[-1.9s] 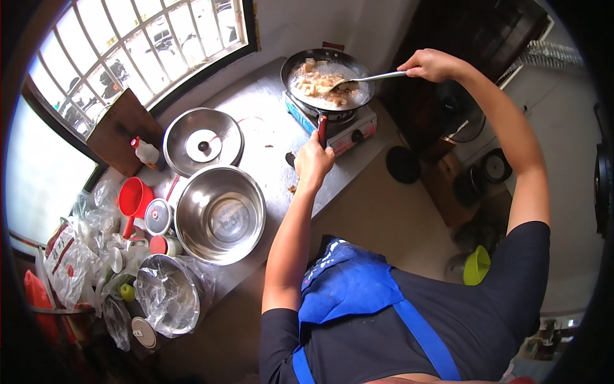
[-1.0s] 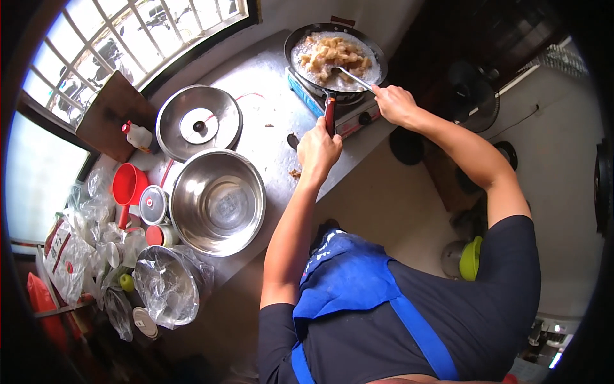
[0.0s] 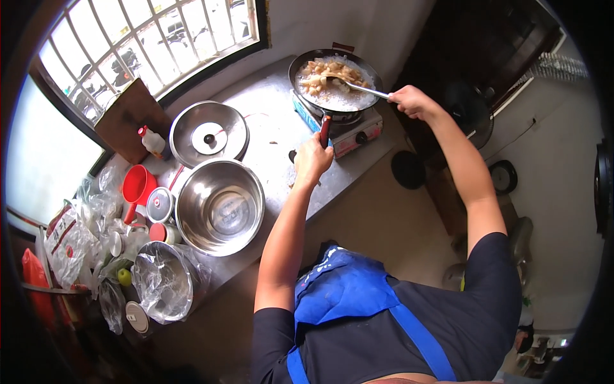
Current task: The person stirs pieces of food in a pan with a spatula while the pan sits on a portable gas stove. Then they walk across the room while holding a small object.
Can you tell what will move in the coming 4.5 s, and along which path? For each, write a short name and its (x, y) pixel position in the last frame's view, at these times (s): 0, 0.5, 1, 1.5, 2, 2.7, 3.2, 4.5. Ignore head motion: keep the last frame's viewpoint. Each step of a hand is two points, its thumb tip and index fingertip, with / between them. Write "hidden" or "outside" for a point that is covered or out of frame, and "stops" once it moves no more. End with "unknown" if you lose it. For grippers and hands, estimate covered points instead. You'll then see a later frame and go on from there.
long metal spatula: (360, 88) (363, 75) (330, 80) (311, 73) (346, 72) (381, 83) (384, 73) (373, 93)
golden pieces of food: (330, 76) (330, 77) (327, 76) (311, 70) (337, 77) (342, 82) stops
right hand: (390, 95)/(391, 105) (404, 69)/(399, 64) (361, 61)/(363, 63) (328, 77)/(333, 76) (370, 73)/(370, 71) (418, 87)/(414, 88) (425, 71)/(423, 76) (401, 95)/(400, 96)

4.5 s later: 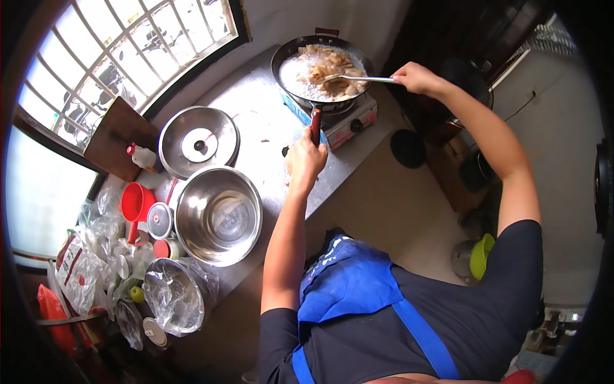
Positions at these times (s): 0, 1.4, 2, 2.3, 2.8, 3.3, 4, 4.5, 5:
long metal spatula: (363, 79) (365, 86) (348, 88) (350, 91) (367, 90) (371, 62) (349, 69) (351, 79) (372, 69)
golden pieces of food: (332, 71) (333, 65) (330, 66) (326, 66) (321, 66) (324, 63) (317, 63) (317, 67) (322, 70)
right hand: (393, 79)/(392, 80) (395, 88)/(393, 87) (370, 101)/(368, 99) (370, 104)/(369, 105) (393, 95)/(386, 105) (392, 78)/(390, 70) (370, 76)/(362, 74) (374, 94)/(369, 86) (393, 83)/(388, 74)

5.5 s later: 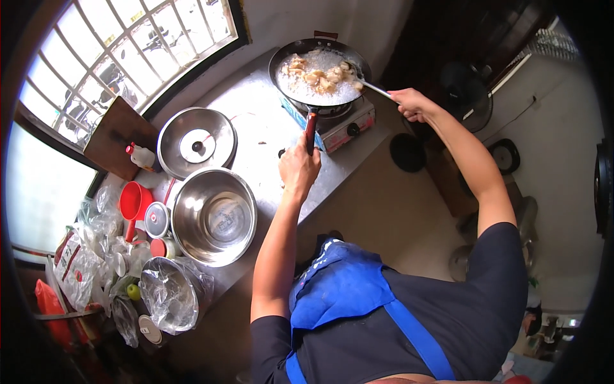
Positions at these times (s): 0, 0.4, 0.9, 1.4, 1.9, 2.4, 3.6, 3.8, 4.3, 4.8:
long metal spatula: (372, 87) (351, 86) (350, 80) (374, 74) (355, 94) (338, 90) (356, 70) (346, 71) (310, 81) (309, 73)
golden pieces of food: (320, 75) (316, 77) (316, 80) (312, 81) (314, 78) (315, 68) (308, 71) (310, 70) (299, 72) (306, 68)
right hand: (393, 96)/(385, 94) (369, 95)/(362, 92) (381, 101)/(376, 91) (416, 76)/(409, 68) (386, 99)/(385, 97) (360, 109)/(358, 103) (399, 75)/(396, 68) (392, 58)/(379, 50) (335, 71)/(339, 70) (331, 70)/(336, 71)

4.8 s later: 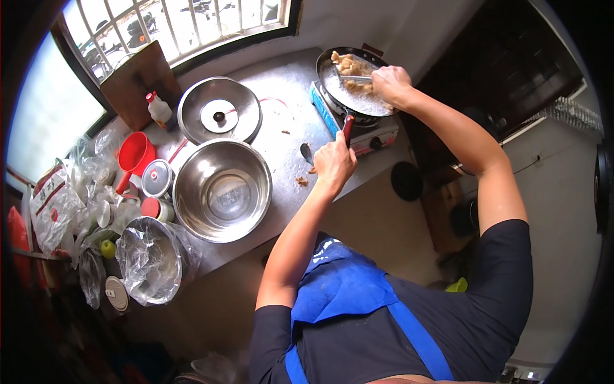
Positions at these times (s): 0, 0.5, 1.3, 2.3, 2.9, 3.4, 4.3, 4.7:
long metal spatula: (356, 79) (381, 85) (413, 100) (378, 89) (379, 74) (366, 82) (408, 107) (369, 91)
golden pieces of food: (354, 73) (365, 77) (372, 82) (372, 80) (366, 79) (372, 84) (376, 85) (371, 82)
right hand: (377, 82)/(380, 84) (406, 97)/(405, 93) (434, 117)/(429, 122) (398, 102)/(392, 105) (386, 83)/(384, 88) (385, 93)/(381, 100) (424, 118)/(416, 123) (382, 104)/(378, 109)

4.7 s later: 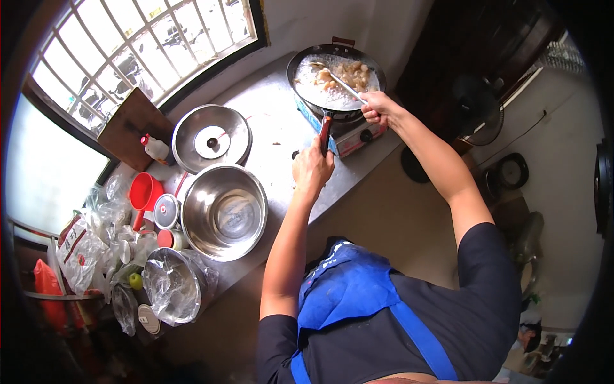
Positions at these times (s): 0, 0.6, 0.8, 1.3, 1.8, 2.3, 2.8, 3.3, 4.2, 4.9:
long metal spatula: (343, 85) (376, 88) (372, 94) (357, 86) (388, 91) (363, 82) (373, 76) (395, 80) (396, 75) (381, 75)
left hand: (329, 153)/(318, 139) (330, 152)/(319, 138) (331, 151)/(320, 139) (332, 151)/(320, 136) (305, 234)/(305, 238) (286, 280)/(290, 284) (291, 312)/(294, 314) (292, 309)/(293, 312) (288, 307)/(291, 311) (293, 310)/(295, 313)
right hand: (360, 95)/(357, 101) (406, 102)/(398, 103) (404, 107)/(399, 107) (380, 93)/(381, 101) (419, 103)/(414, 106) (382, 91)/(382, 99) (392, 88)/(388, 95) (426, 89)/(419, 92) (426, 77)/(422, 78) (407, 80)/(404, 82)

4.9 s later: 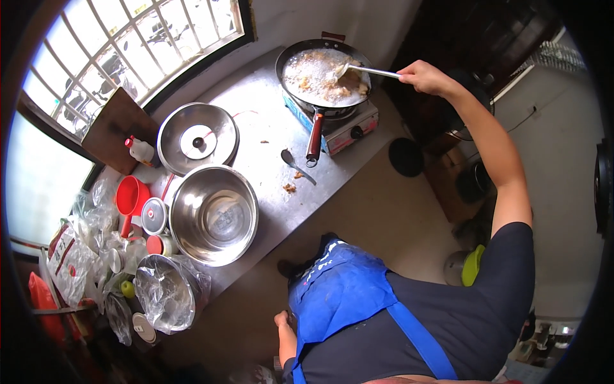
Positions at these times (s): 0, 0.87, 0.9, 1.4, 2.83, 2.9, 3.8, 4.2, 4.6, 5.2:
long metal spatula: (371, 71) (379, 84) (378, 86) (374, 74) (343, 100) (343, 101) (354, 115) (354, 115) (354, 115) hidden
small white tissue: hidden hidden hidden hidden hidden hidden (293, 259) (359, 252) (391, 284) (455, 320)
left hand: (288, 310)/(289, 313) (280, 309)/(282, 313) (280, 310)/(282, 313) (276, 307)/(279, 312) (279, 311)/(282, 315) (278, 314)/(282, 316) (298, 261)/(292, 257) (359, 257)/(364, 246) (390, 287)/(390, 280) (459, 320)/(454, 317)
right hand: (400, 77)/(396, 78) (408, 93)/(403, 92) (409, 94)/(403, 94) (405, 90)/(404, 87) (363, 123)/(358, 115) (360, 127)/(355, 117) (353, 224)/(346, 228) (361, 251)/(355, 252) (409, 282)/(394, 283) (457, 324)/(448, 322)

